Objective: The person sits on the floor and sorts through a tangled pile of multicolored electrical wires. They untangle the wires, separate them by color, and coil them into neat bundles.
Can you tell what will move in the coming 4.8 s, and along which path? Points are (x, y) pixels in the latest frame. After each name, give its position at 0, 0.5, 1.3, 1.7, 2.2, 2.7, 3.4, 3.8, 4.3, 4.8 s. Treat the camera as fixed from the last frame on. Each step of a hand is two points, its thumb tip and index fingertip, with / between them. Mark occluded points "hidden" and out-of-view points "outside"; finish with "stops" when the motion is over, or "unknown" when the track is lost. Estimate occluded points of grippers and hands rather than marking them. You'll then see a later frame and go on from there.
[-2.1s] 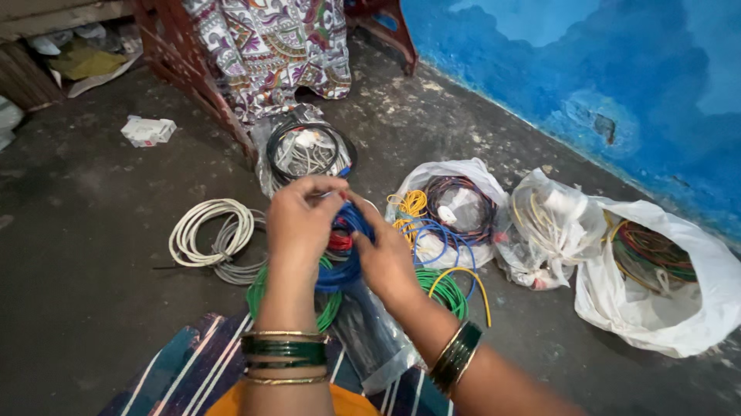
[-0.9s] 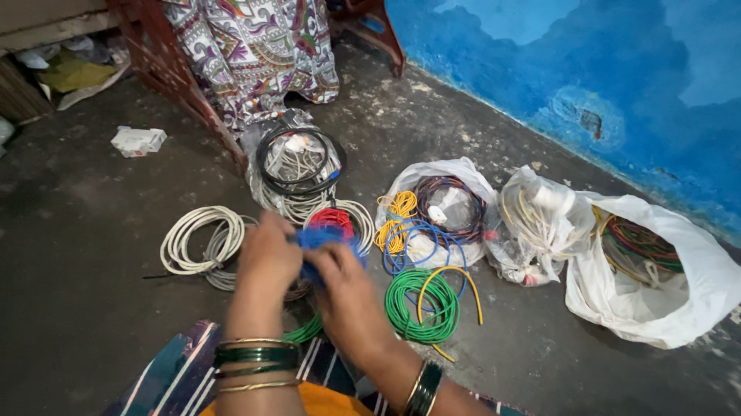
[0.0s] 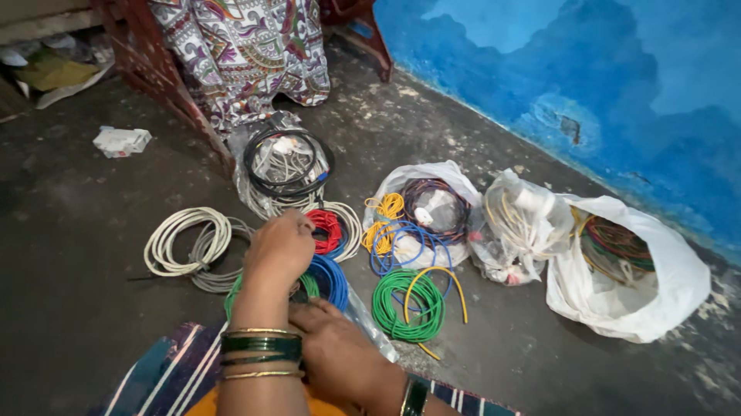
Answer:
blue wire coil: (320, 289) (317, 310) (303, 308) stops
tangled multicolored wire bundle: (615, 247) (615, 247) (615, 247) (615, 247) (636, 238) (619, 251) (623, 253) (622, 252) (619, 258) (636, 235)
left hand: (300, 228)/(305, 225) (327, 247)/(322, 251) (433, 255)/(436, 238) (449, 278)/(456, 262) (450, 276)/(459, 265) (453, 275)/(463, 265) (452, 273)/(461, 264) (452, 276)/(460, 267) (451, 280)/(460, 271) (454, 282)/(462, 274)
right hand: (299, 374)/(271, 335) (359, 327)/(335, 310) (519, 263)/(514, 231) (592, 293)/(593, 272) (636, 263)/(652, 230) (602, 282)/(619, 248) (622, 271)/(619, 261) (642, 256)/(642, 259) (600, 288)/(595, 256) (629, 263)/(643, 247)

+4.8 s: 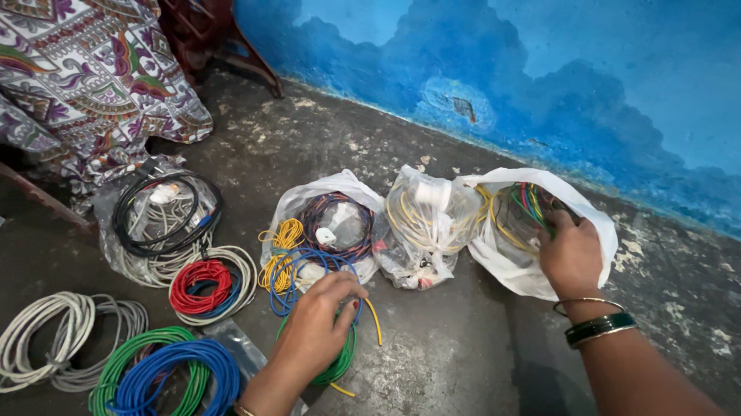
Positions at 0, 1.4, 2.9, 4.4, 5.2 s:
tangled multicolored wire bundle: (527, 211) (448, 209) (394, 302) (408, 320) (400, 311)
single green wire: hidden hidden (412, 235) (424, 227) (419, 199)
left hand: (353, 307)/(361, 295) (347, 277)/(351, 268) (349, 301)/(333, 271) (350, 321)/(338, 306) (345, 318)/(349, 296)
right hand: (539, 234)/(548, 215) (447, 207)/(452, 202) (455, 280)/(458, 264) (498, 253)/(490, 233) (489, 243)/(481, 234)

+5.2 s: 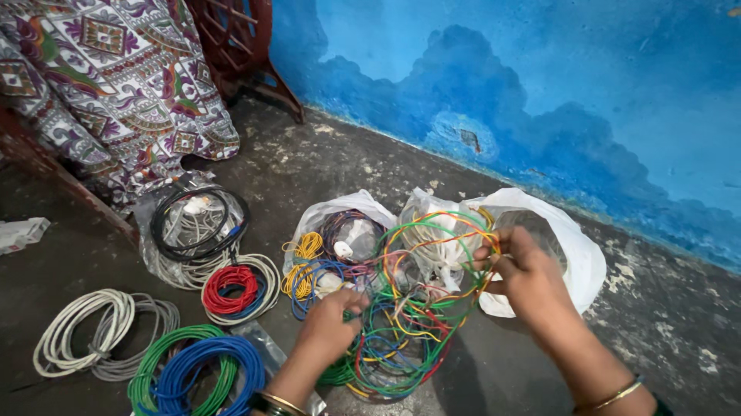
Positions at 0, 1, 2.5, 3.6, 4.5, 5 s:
tangled multicolored wire bundle: (415, 310) (413, 308) (395, 331) (404, 337) (395, 336) (401, 344)
single green wire: (431, 216) (421, 213) (391, 270) (421, 268) (363, 221) (376, 252)
twisted red and yellow wire: hidden (447, 234) (435, 273) (448, 301) (415, 303) (442, 283)
left hand: (360, 321)/(364, 302) (344, 276)/(360, 262) (330, 272)/(341, 260) (370, 285)/(375, 255) (283, 243)/(297, 251) (327, 278)/(326, 285)
right hand: (492, 255)/(485, 247) (482, 255)/(481, 244) (474, 276)/(468, 248) (449, 281)/(439, 269) (468, 289)/(464, 277) (485, 239)/(480, 234)

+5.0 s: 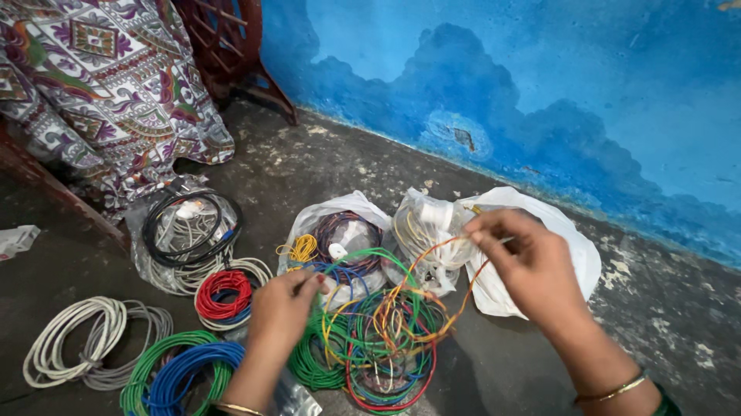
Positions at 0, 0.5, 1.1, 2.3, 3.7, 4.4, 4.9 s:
single green wire: (368, 252) (340, 234) (371, 245) (373, 187) (484, 237) (411, 264) (424, 223)
twisted red and yellow wire: (431, 283) (468, 239) (416, 344) stops
left hand: (319, 279)/(318, 286) (261, 268)/(267, 271) (311, 250)/(330, 254) (234, 260)/(239, 258) (395, 299)/(397, 263) (375, 288)/(398, 303) (365, 298)/(365, 323)
right hand: (475, 237)/(470, 232) (577, 194)/(575, 189) (419, 298)/(409, 300) (494, 221)/(486, 209) (488, 225)/(484, 209) (439, 267)/(441, 214) (493, 217)/(473, 218)

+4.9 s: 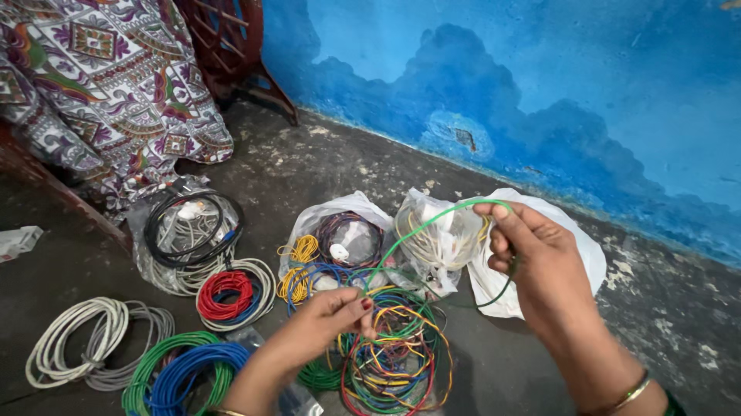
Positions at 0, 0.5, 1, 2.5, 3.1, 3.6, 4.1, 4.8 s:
single green wire: (426, 223) (381, 254) (409, 210) (395, 281) (385, 258) (340, 277) (345, 267) (397, 309)
left hand: (368, 299)/(368, 324) (357, 284)/(363, 307) (338, 270)/(342, 302) (381, 300)/(400, 328) (348, 264)/(353, 292) (310, 247)/(342, 246) (359, 292)/(352, 285) (395, 302)/(406, 319)
right hand: (496, 217)/(475, 218) (419, 278)/(427, 197) (488, 219)/(467, 219) (441, 274)/(435, 259) (459, 240)/(455, 230) (358, 333)/(349, 279) (430, 327)/(406, 306) (433, 293)/(417, 282)

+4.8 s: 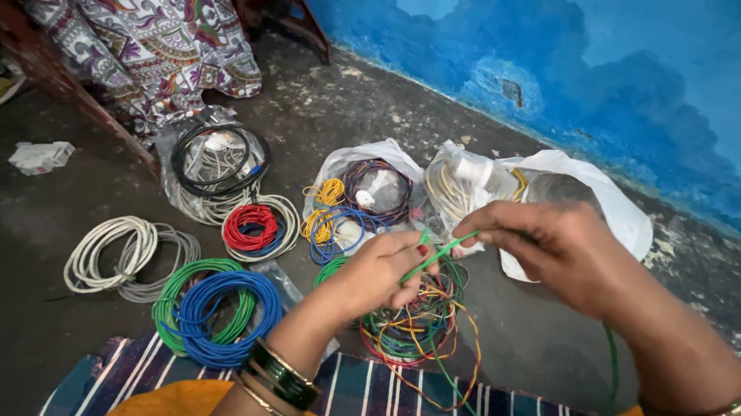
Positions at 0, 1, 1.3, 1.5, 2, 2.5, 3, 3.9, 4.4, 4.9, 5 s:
single green wire: (431, 257) (373, 196) (374, 190) (420, 249) (382, 195) (371, 200) (420, 228) (406, 218) (412, 247) (408, 243) (402, 235)
left hand: (428, 250)/(437, 269) (322, 171)/(334, 193) (378, 185)/(395, 192) (428, 246)/(424, 248) (339, 168)/(358, 191) (393, 228)/(383, 220) (391, 201)/(414, 237) (397, 216)/(398, 241) (388, 199)/(376, 242) (386, 199)/(381, 237) (376, 195)/(375, 227)
right hand: (473, 242)/(456, 230) (408, 254)/(386, 225) (392, 312)/(386, 313) (442, 300)/(426, 284) (432, 241)/(409, 222) (416, 333)/(404, 313) (463, 217)/(442, 204) (436, 236)/(419, 187) (467, 227)/(459, 213) (436, 236)/(419, 231) (439, 233)/(423, 229)

